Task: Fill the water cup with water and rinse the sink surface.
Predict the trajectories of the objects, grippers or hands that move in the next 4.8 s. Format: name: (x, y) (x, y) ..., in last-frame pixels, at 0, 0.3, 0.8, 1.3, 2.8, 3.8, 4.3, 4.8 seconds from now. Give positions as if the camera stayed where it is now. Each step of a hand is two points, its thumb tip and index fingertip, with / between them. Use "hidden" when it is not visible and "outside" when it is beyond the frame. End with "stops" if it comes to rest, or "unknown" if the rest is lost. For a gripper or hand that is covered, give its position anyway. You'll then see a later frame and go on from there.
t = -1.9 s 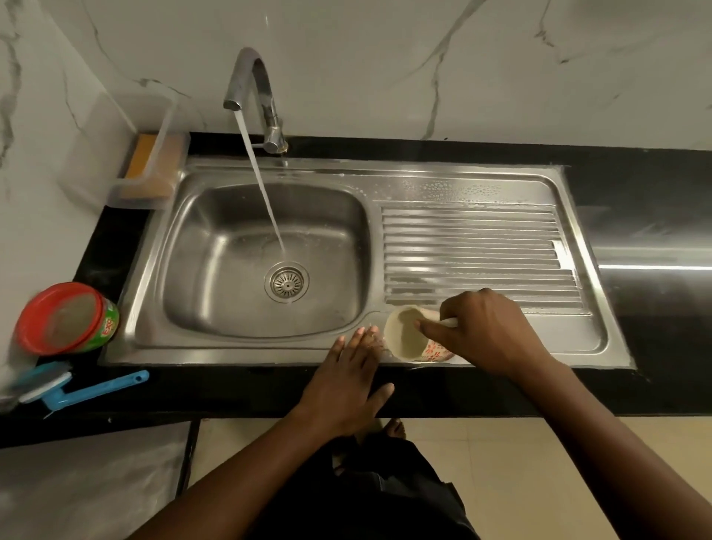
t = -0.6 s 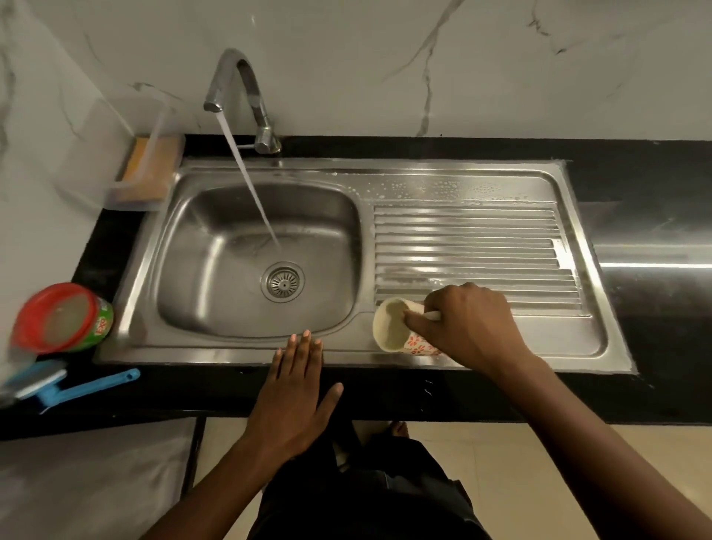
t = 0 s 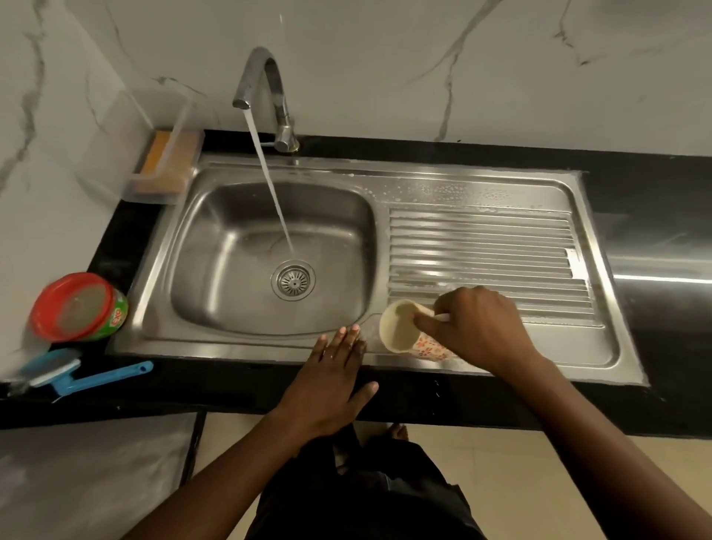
cream mug with red flowers: (414, 330) (483, 340) (548, 358) (551, 355) (661, 372) (626, 327) (579, 290) (572, 293)
left hand: (375, 382)/(363, 335) (422, 393)/(416, 341) (477, 397)/(483, 350) (491, 393)/(483, 344) (604, 408)/(600, 363) (563, 340)/(545, 298) (544, 337)/(532, 299) (498, 331)/(481, 290)
right hand: (412, 310)/(445, 326) (485, 317)/(523, 347) (546, 335)/(580, 372) (546, 335)/(581, 367) (658, 349)/(672, 359) (626, 304)/(639, 327) (582, 285)/(593, 296) (569, 276)/(584, 294)

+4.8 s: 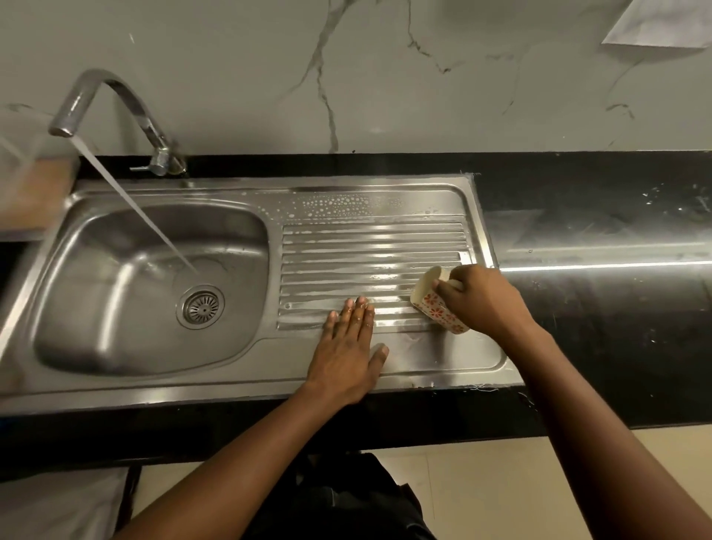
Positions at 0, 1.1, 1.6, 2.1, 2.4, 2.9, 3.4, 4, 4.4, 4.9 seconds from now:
cream mug with red flowers: (441, 299) (229, 253) (108, 210) (89, 195) (93, 195) (87, 188) stops
left hand: (384, 344)/(368, 303) (220, 320)/(217, 295) (98, 265)/(113, 253) (58, 248)/(79, 246) (56, 245)/(80, 247) (60, 234)/(83, 236) (68, 231)/(91, 233) (60, 228)/(82, 228) (55, 229)/(79, 228) (54, 230)/(78, 229)
right hand: (437, 283)/(452, 300) (245, 246)/(250, 268) (131, 212)/(125, 231) (116, 201)/(103, 210) (119, 200)/(108, 210) (115, 193)/(99, 203) stops

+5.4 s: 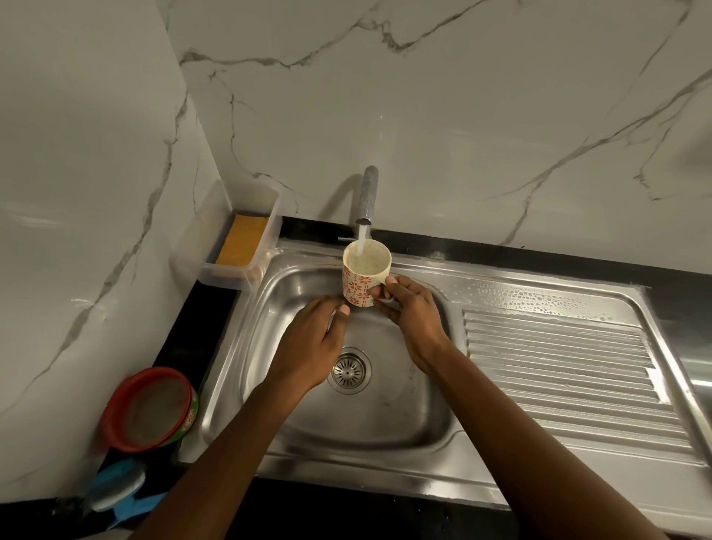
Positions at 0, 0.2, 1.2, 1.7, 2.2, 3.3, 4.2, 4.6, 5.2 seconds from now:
cream mug with red flowers: (365, 273) (393, 289) outside outside outside outside outside (684, 323) (671, 311)
left hand: (343, 307)/(347, 310) (357, 322)/(365, 323) (653, 449)/(655, 419) (675, 437)/(659, 409) (675, 426)/(667, 384) (671, 417)/(670, 373) (659, 372)/(649, 332) (632, 333)/(600, 302) (626, 331)/(602, 301)
right hand: (387, 281)/(373, 287) (417, 300)/(403, 305) outside outside outside outside outside (707, 307)/(699, 322) (684, 294)/(678, 304)

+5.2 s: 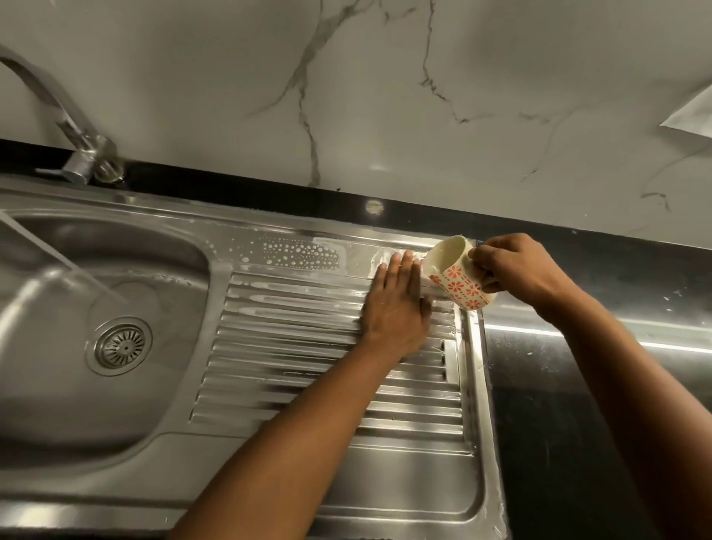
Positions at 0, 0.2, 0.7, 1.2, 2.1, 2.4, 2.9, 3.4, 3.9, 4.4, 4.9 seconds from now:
cream mug with red flowers: (458, 273) (440, 268) (478, 318) (421, 318) (415, 367) (466, 389) (381, 344) (453, 324) (364, 300) (283, 311) (3, 273)
left hand: (430, 295)/(414, 258) (394, 289)/(369, 256) (430, 328)/(421, 290) (328, 314)/(303, 278) (287, 357)/(265, 318) (388, 394)/(382, 345) (315, 359)/(304, 317) (402, 356)/(400, 314) (262, 329)/(252, 292) (153, 353)/(155, 325) outside
right hand: (474, 250)/(468, 264) (457, 246)/(451, 263) (492, 292)/(484, 307) (453, 300)/(455, 327) (437, 347)/(443, 377) (473, 361)/(471, 380) (391, 323)/(394, 350) (449, 308)/(461, 323) (359, 302)/(371, 306) (318, 300)/(307, 329) (35, 278)/(20, 294)

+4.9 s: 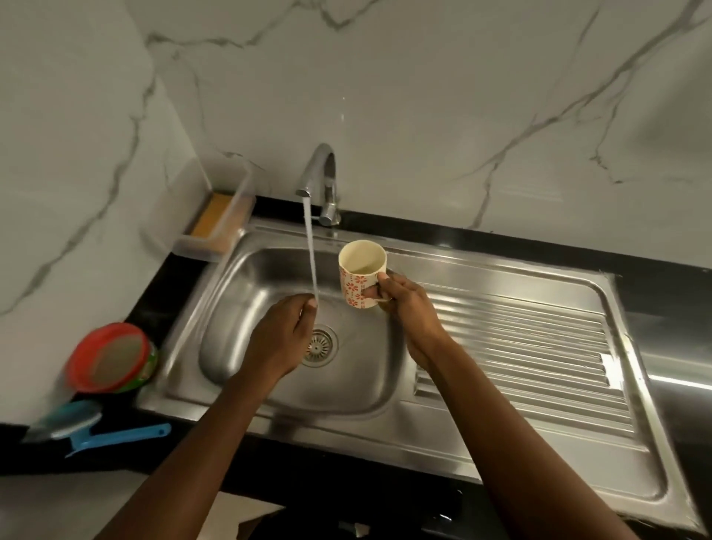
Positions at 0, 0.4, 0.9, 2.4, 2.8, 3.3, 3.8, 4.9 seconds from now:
cream mug with red flowers: (363, 274) (305, 243) (303, 236) (297, 234) (298, 234) (301, 230) (300, 230) (434, 271)
left hand: (310, 300)/(315, 305) (265, 269)/(270, 286) (265, 261)/(263, 285) (275, 262)/(269, 286) (273, 262)/(268, 286) (271, 261)/(266, 286) (269, 261)/(269, 286) (400, 289)/(398, 258)
right hand: (381, 277)/(367, 287) (320, 250)/(307, 257) (316, 247)/(309, 260) (315, 242)/(300, 250) (315, 243)/(305, 255) (317, 238)/(308, 250) (317, 237)/(306, 248) (455, 274)/(446, 283)

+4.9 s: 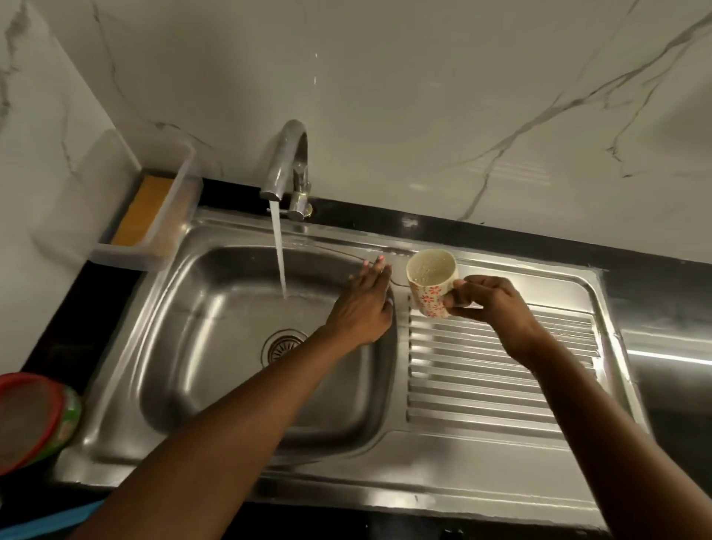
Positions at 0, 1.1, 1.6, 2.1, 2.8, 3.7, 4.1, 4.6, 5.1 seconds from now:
cream mug with red flowers: (433, 283) (460, 265) (385, 253) (350, 292) (211, 272) (241, 284) (203, 297) (207, 344) (174, 359)
left hand: (389, 299)/(386, 261) (429, 290)/(422, 259) (360, 277)/(339, 249) (302, 314)/(305, 297) (231, 294)/(220, 250) (241, 299)/(246, 249) (185, 350)/(180, 303) (169, 387)/(175, 340) (156, 382)/(169, 329)
right hand: (458, 288)/(447, 297) (480, 254)/(472, 265) (396, 238)/(392, 247) (366, 288)/(363, 297) (217, 255)/(212, 276) (249, 284)/(231, 291) (208, 283)/(210, 298) (223, 321)/(221, 341) (182, 339)/(193, 360)

